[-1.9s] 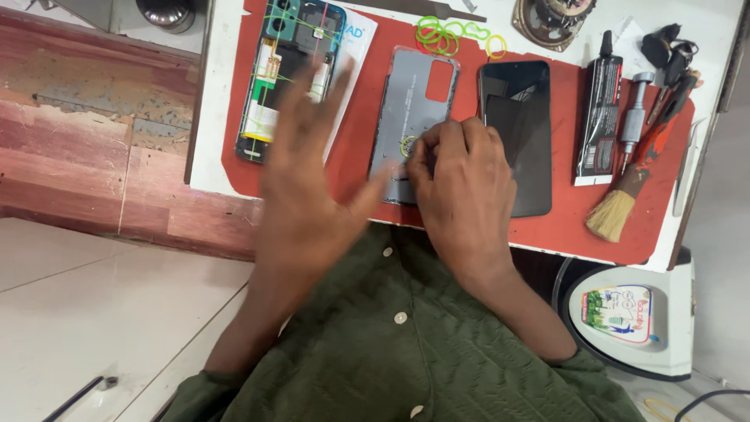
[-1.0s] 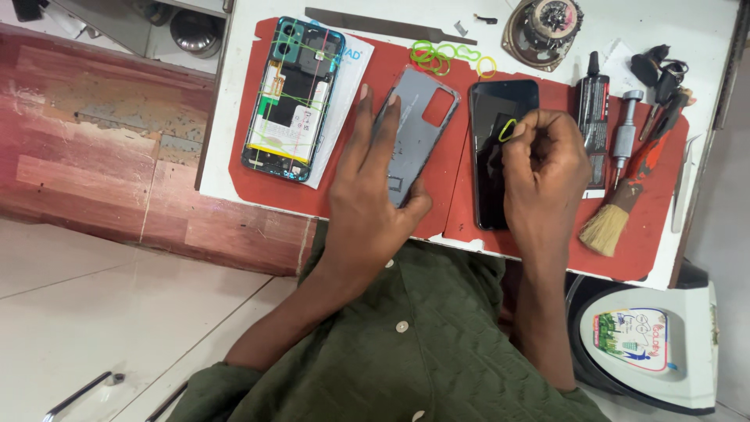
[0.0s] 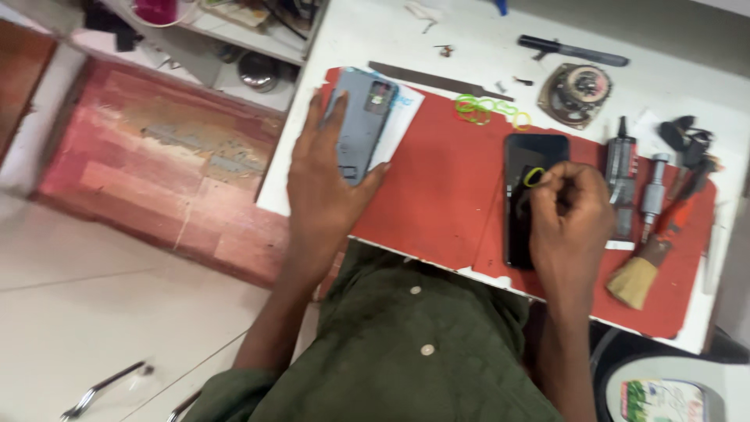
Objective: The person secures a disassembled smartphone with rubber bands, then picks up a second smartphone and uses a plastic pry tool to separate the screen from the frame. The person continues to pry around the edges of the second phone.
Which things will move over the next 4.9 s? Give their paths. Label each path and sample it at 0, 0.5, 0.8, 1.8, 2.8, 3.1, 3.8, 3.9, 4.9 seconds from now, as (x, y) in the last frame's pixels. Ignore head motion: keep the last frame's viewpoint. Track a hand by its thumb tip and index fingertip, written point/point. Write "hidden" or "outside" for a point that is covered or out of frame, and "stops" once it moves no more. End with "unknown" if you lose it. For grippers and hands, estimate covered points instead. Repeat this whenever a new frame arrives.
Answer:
black-screen smartphone with green frame: (527, 199) (527, 199) (527, 199) (555, 213) (485, 195) (516, 207) (504, 199) (510, 197) (541, 191)
small flat dark grey pry tool: hidden hidden hidden hidden (560, 233) (554, 241) (550, 229) (549, 226) (551, 178)
left hand: (387, 168)/(341, 89) (377, 163)/(338, 88) (376, 156)/(338, 81) (520, 222)/(530, 198) (472, 143)/(482, 149) (525, 152)/(520, 161) (467, 131)/(504, 92) (477, 142)/(501, 95) (533, 152)/(531, 120)
right hand: (548, 179)/(549, 180) (534, 184)/(538, 182) (543, 190)/(548, 187) (539, 226)/(594, 209) (586, 246)/(590, 225) (581, 242)/(586, 233) (605, 225)/(612, 216) (590, 220)/(588, 202) (563, 192)/(588, 184)

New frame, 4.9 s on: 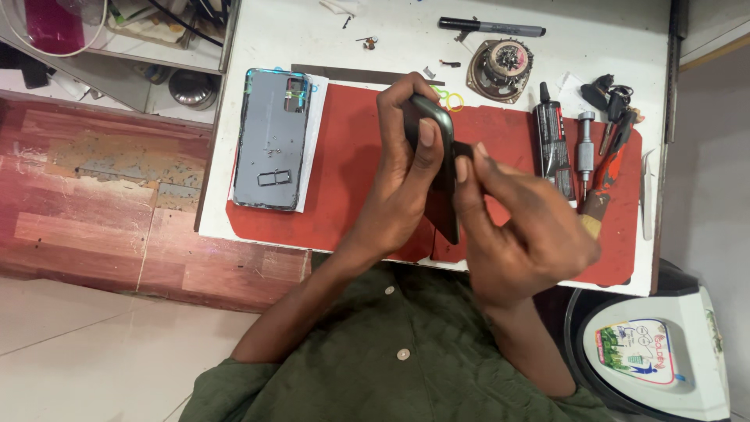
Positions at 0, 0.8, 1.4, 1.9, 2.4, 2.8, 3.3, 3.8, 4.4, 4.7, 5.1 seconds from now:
black-screen smartphone with green frame: (439, 164) (443, 177) (445, 180) (426, 163) (450, 118) (402, 133) (405, 136) (402, 139) (388, 141) (380, 139) (345, 131)
small flat dark grey pry tool: (462, 150) (473, 165) (470, 165) (481, 177) stops
white SIM tray with card: hidden hidden hidden hidden hidden hidden hidden (425, 203) (415, 205) (411, 202) (403, 188)
left hand: (426, 127)/(428, 97) (437, 149)/(434, 112) (434, 158)/(441, 131) (411, 172)/(414, 173) (405, 210)/(354, 79) (424, 143)/(400, 101) (426, 147)/(403, 121) (421, 147)/(402, 118) (406, 145)/(390, 113) (397, 141)/(384, 114) (350, 124)/(348, 105)
right hand: (467, 161)/(485, 149) (477, 174)/(489, 164) (483, 168)/(485, 156) (494, 178)/(498, 165) (456, 203)/(454, 172) (438, 204)/(439, 181) (437, 205)/(441, 186) (437, 205)/(435, 188) (432, 210)/(425, 187) (433, 207)/(420, 185) (426, 189)/(424, 168)

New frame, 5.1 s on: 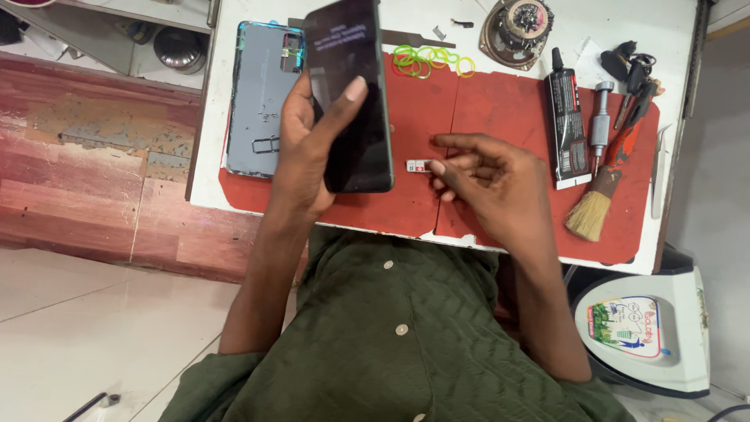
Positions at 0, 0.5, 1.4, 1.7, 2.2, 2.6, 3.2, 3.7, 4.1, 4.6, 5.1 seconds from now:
black-screen smartphone with green frame: (352, 98) (373, 108) (372, 117) (371, 116) (369, 116) (368, 123) (366, 129) (367, 127) (349, 121) stops
small flat dark grey pry tool: (495, 150) (492, 148) (436, 190) (435, 185) (438, 184) (439, 184) (437, 185) (438, 188) (427, 189) (437, 183) (437, 185)
left hand: (358, 90)/(355, 69) (378, 109)/(386, 86) (402, 132)/(377, 88) (405, 127)/(374, 79) (407, 128)/(365, 78) (415, 134)/(355, 85) (414, 141)/(350, 99) (407, 136)/(350, 89) (382, 125)/(341, 90) (381, 126)/(346, 92) (381, 125)/(348, 95)
right hand: (438, 165)/(436, 142) (493, 160)/(511, 140) (444, 205)/(447, 184) (444, 198)/(447, 179) (446, 199)/(451, 180) (444, 195)/(452, 185) (439, 199)/(448, 189) (447, 199)/(448, 184) (442, 191)/(441, 171) (448, 180)/(445, 167) (454, 202)/(457, 203)

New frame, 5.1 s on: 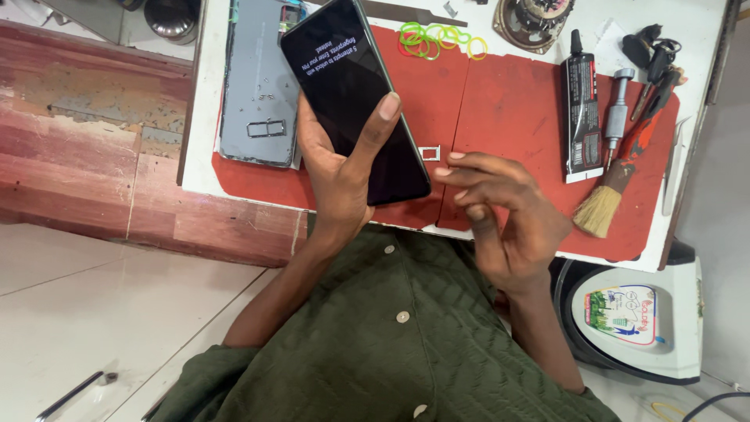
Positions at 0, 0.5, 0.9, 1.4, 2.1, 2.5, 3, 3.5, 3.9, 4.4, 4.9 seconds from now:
black-screen smartphone with green frame: (356, 101) (358, 103) (362, 105) (364, 111) (378, 115) (376, 115) (366, 107) (368, 111) (366, 118) (374, 114) (360, 108)
left hand: (389, 107)/(353, 72) (393, 108)/(360, 81) (401, 114)/(344, 61) (408, 126)/(348, 80) (426, 132)/(365, 89) (422, 130)/(360, 79) (406, 121)/(334, 62) (412, 124)/(356, 73) (414, 136)/(355, 88) (425, 136)/(365, 87) (398, 116)/(353, 73)
right hand: (464, 194)/(468, 195) (458, 173)/(458, 157) (448, 173)/(449, 155) (448, 178)/(458, 164) (449, 179)/(458, 168) (454, 177)/(455, 164) (453, 179)/(454, 164) (451, 180)/(456, 167) (447, 186)/(458, 178) (446, 181)/(456, 175) (458, 182)/(454, 162)

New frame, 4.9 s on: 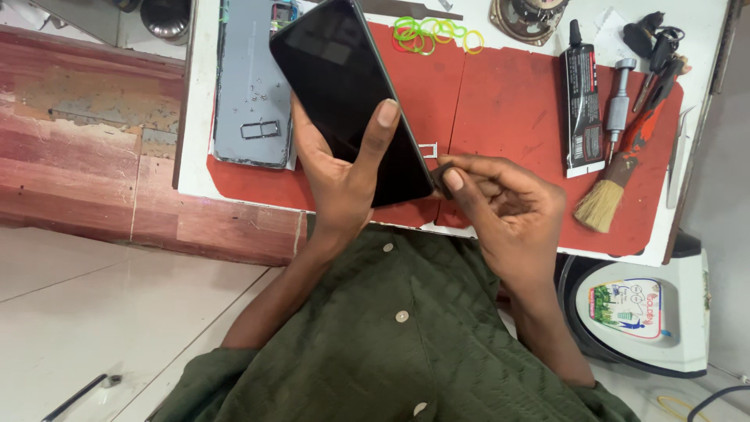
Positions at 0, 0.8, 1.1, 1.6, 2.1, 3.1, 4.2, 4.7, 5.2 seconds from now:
black-screen smartphone with green frame: (353, 103) (355, 109) (351, 112) (358, 111) (362, 113) (368, 109) (360, 106) (368, 110) (377, 108)
small flat dark grey pry tool: (439, 178) (439, 177) (434, 172) (437, 169) (439, 174) (450, 195) (445, 179) (453, 187) (464, 187)
left hand: (392, 110)/(345, 68) (406, 130)/(335, 76) (404, 133)/(330, 84) (410, 132)/(339, 82) (413, 129)/(348, 78) (398, 118)/(375, 78) (414, 131)/(363, 84) (421, 126)/(370, 74) (425, 123)/(381, 81)
right hand: (455, 177)/(451, 156) (443, 179)/(453, 165) (440, 174)/(447, 169) (442, 176)/(451, 163) (448, 174)/(453, 160) (462, 193)/(469, 172) (453, 180)/(465, 170) (458, 187)/(466, 177) (474, 193)/(482, 178)

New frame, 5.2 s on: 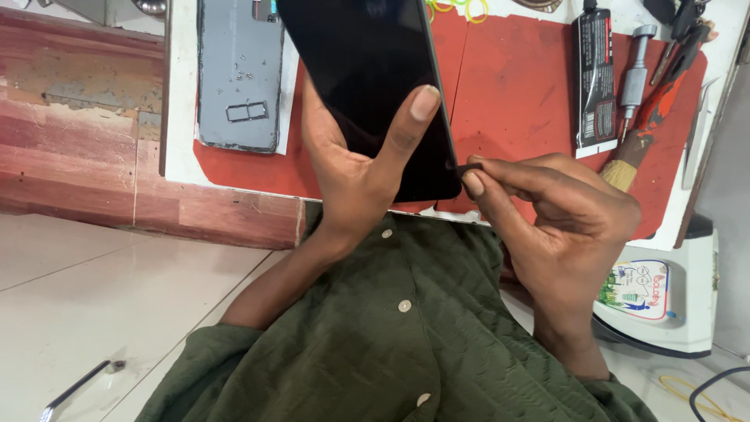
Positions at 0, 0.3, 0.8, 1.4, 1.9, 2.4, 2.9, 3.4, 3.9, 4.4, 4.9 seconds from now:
black-screen smartphone with green frame: (375, 82) (372, 93) (352, 102) (357, 91) (353, 86) (347, 90) (345, 89) (335, 96) (343, 94) (358, 96) (359, 97)
small flat dark grey pry tool: (469, 169) (466, 180) (458, 173) (450, 166) (464, 145) (448, 161) (443, 159) (433, 156) (440, 156) (449, 165) (446, 163)
left hand: (427, 98)/(379, 52) (432, 117)/(372, 60) (416, 134)/(347, 90) (410, 109)/(363, 65) (392, 92)/(359, 66) (383, 90)/(354, 63) (402, 109)/(344, 68) (399, 122)/(343, 85) (405, 122)/(346, 76) (413, 120)/(362, 73) (415, 121)/(366, 76)
right hand: (479, 175)/(488, 158) (473, 182)/(484, 168) (458, 167)/(465, 161) (456, 169)/(462, 156) (474, 154)/(482, 125) (458, 170)/(468, 146) (450, 164)/(457, 153) (439, 162)/(449, 151) (442, 163)/(454, 151) (458, 167)/(463, 155) (459, 169)/(460, 154)

